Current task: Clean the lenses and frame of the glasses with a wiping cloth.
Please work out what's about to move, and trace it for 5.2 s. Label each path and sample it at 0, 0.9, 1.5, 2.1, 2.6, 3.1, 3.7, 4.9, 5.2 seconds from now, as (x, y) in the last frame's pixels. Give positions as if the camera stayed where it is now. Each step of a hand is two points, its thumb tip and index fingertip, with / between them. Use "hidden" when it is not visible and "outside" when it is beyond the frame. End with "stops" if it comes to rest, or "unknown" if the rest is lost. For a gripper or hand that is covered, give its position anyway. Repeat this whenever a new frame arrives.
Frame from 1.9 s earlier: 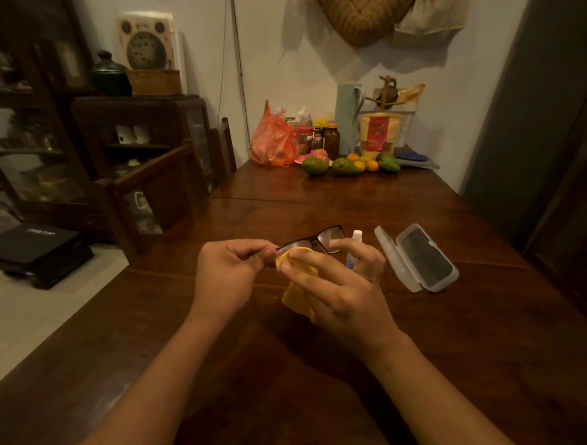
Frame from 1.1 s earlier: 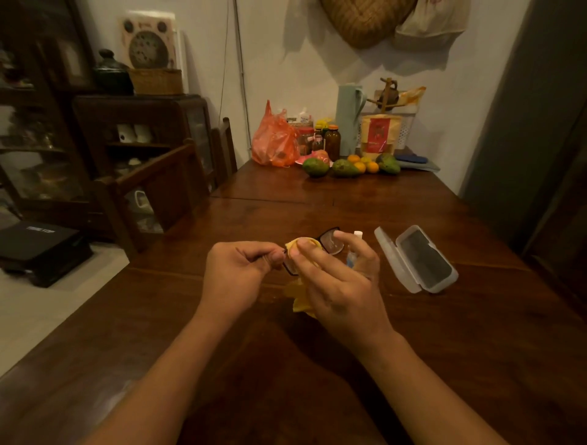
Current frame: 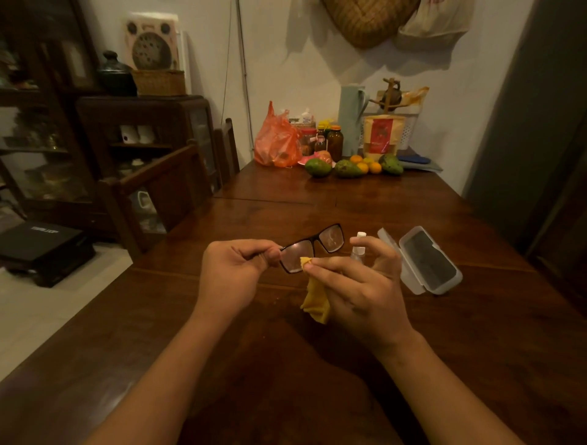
black-framed glasses: (313, 242) (279, 282) (237, 265) (253, 229) (244, 268) (249, 268) (254, 230) (269, 228) (262, 229)
yellow wiping cloth: (316, 297) (325, 295) (329, 293) (317, 306) (303, 310) (273, 282) (273, 273) (278, 271) (276, 277)
left hand: (274, 250)/(282, 245) (249, 278)/(266, 271) (316, 261)/(308, 273) (241, 245)/(244, 235) (219, 250)/(220, 230) (237, 252)/(236, 231) (258, 248)/(259, 232) (270, 251)/(273, 234) (265, 250)/(267, 235)
right hand: (318, 273)/(312, 256) (337, 269)/(329, 257) (343, 271)/(337, 260) (313, 290)/(305, 283) (298, 311)/(296, 288) (280, 271)/(276, 262) (275, 292)/(279, 277) (299, 287)/(279, 264) (291, 290)/(283, 270)

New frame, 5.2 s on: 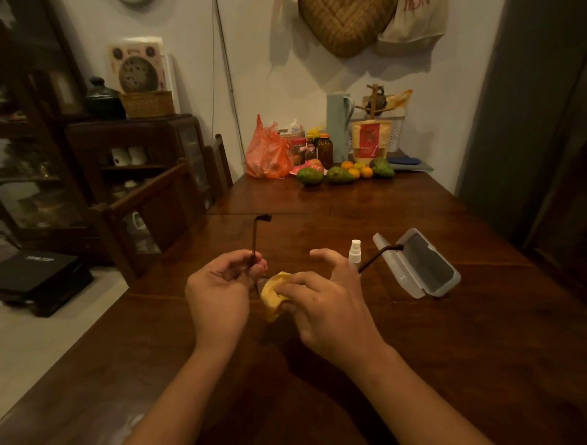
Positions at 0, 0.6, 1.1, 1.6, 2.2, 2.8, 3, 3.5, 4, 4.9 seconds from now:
black-framed glasses: (255, 246) (263, 248) (265, 244) (267, 246) (272, 280) (266, 281) (255, 246) (263, 244) (272, 245) (257, 267)
yellow wiping cloth: (272, 294) (272, 296) (273, 288) (275, 285) (281, 294) (269, 298) (267, 296) (277, 300) (273, 301) (311, 308)
left hand: (259, 266)/(260, 252) (267, 270)/(266, 255) (264, 272)/(266, 257) (266, 271)/(265, 253) (263, 267)/(258, 251) (260, 269)/(260, 252) (258, 269)/(259, 252) (266, 268)/(264, 253) (270, 272)/(270, 256) (219, 254)/(207, 241)
right hand: (289, 305)/(279, 286) (293, 309)/(269, 282) (291, 307)/(273, 282) (297, 300)/(279, 278) (296, 301)/(282, 290) (289, 307)/(273, 291) (283, 304)/(277, 282) (285, 299)/(283, 283) (283, 303)/(277, 283) (314, 284)/(307, 266)

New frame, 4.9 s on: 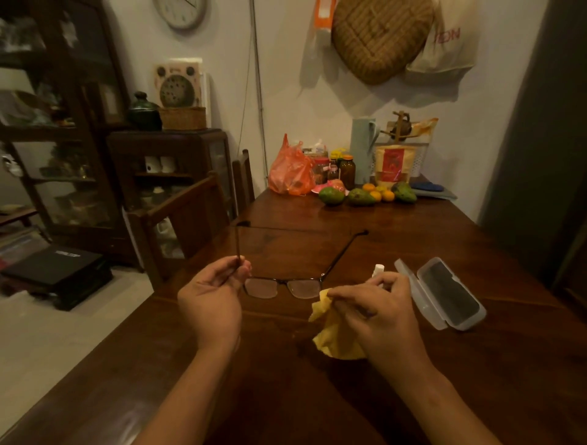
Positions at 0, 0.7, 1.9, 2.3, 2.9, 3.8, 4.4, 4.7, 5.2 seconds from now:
black-framed glasses: (283, 283) (293, 291) (301, 293) (302, 298) (289, 294) (293, 301) (291, 261) (290, 302) (287, 303)
yellow wiping cloth: (334, 328) (317, 331) (321, 328) (321, 335) (289, 337) (303, 344) (287, 346) (289, 341) (288, 338)
left hand: (247, 267)/(239, 254) (251, 267)/(252, 255) (261, 272)/(260, 257) (265, 274)/(263, 261) (281, 283)/(278, 266) (283, 280)/(283, 267) (287, 284)/(288, 271) stops
right hand: (337, 305)/(332, 286) (317, 316)/(318, 298) (322, 317)/(326, 302) (322, 326)/(322, 311) (307, 319)/(300, 300) (317, 311)/(310, 302) (294, 326)/(293, 304) (304, 322)/(299, 306) (299, 326)/(293, 304)

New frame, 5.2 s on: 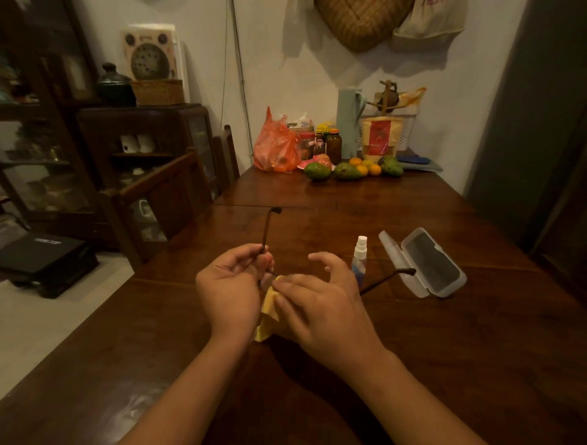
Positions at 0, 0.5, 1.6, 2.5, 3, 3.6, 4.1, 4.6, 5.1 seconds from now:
black-framed glasses: (268, 278) (268, 275) (274, 276) (275, 276) (270, 275) (278, 276) (273, 236) (269, 236) (276, 275)
yellow wiping cloth: (269, 313) (286, 323) (298, 317) (277, 306) (277, 306) (283, 305) (274, 307) (276, 305) (283, 311)
left hand: (265, 257)/(265, 246) (238, 247)/(232, 234) (239, 250)/(233, 237) (266, 261)/(266, 248) (269, 258)/(267, 244) (270, 260)/(269, 244) (272, 259)/(270, 247) (269, 257)/(267, 245) (276, 258)/(273, 249)
right hand: (280, 301)/(274, 279) (297, 292)/(292, 275) (295, 304)/(297, 293) (283, 305)/(280, 289) (285, 305)/(278, 288) (289, 308)/(283, 289) (283, 312)/(274, 288) (278, 318)/(274, 300) (288, 312)/(280, 287)

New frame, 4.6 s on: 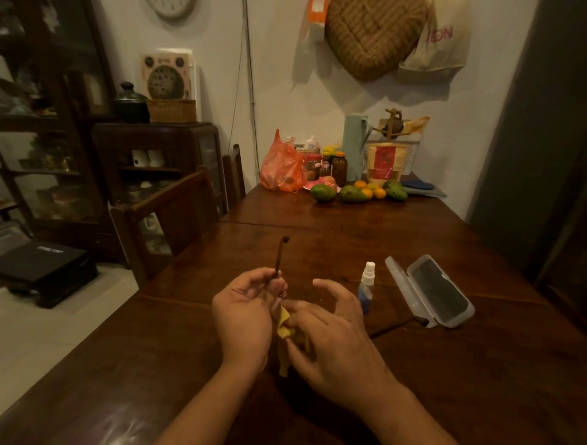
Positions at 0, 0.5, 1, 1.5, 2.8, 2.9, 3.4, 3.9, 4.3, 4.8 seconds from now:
black-framed glasses: (279, 259) (285, 299) (286, 260) (287, 263) (283, 303) (280, 303) (294, 298) (304, 303) (302, 303) (290, 303)
yellow wiping cloth: (284, 330) (290, 336) (291, 341) (289, 337) (302, 346) (303, 346) (311, 344) (319, 347) (318, 345) (313, 330)
left hand: (278, 281)/(277, 268) (284, 282)/(282, 272) (284, 285)/(283, 275) (282, 285)/(283, 271) (248, 272)/(248, 263) (245, 272)/(244, 262) (256, 273)/(255, 265) (269, 279)/(269, 271) stops
right hand: (285, 344)/(282, 325) (296, 338)/(289, 311) (294, 336)/(287, 308) (296, 334)/(286, 303) (300, 339)/(301, 321) (301, 336)/(306, 324) (313, 331)/(307, 306) (328, 328)/(314, 302) (327, 327)/(312, 303) (314, 311)/(309, 297)

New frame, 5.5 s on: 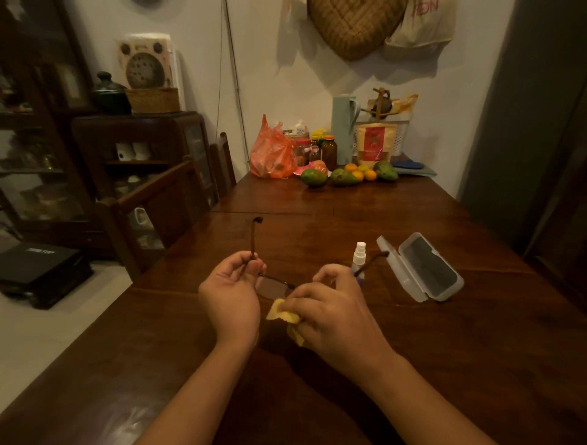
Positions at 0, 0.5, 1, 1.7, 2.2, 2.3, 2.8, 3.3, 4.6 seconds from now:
black-framed glasses: (286, 286) (261, 270) (305, 332) (307, 336) (305, 338) (297, 337) (307, 328) (307, 334) (283, 299)
yellow wiping cloth: (285, 317) (319, 317) (314, 320) (314, 328) (311, 330) (309, 334) (311, 330) (303, 323) (306, 333)
left hand: (254, 262)/(253, 251) (214, 250)/(213, 241) (284, 279)/(291, 271) (290, 281)/(296, 274) (294, 283)/(299, 274) (292, 282)/(296, 272) (289, 275)/(293, 267) (298, 288)/(302, 278) (278, 274)/(283, 263)
right hand: (290, 320)/(281, 303) (316, 287)/(310, 283) (303, 292)/(293, 308) (302, 310)/(291, 312) (304, 308)/(290, 309) (301, 307)/(287, 318) (302, 310)/(292, 312) (308, 312)/(287, 311) (309, 319)/(286, 304)

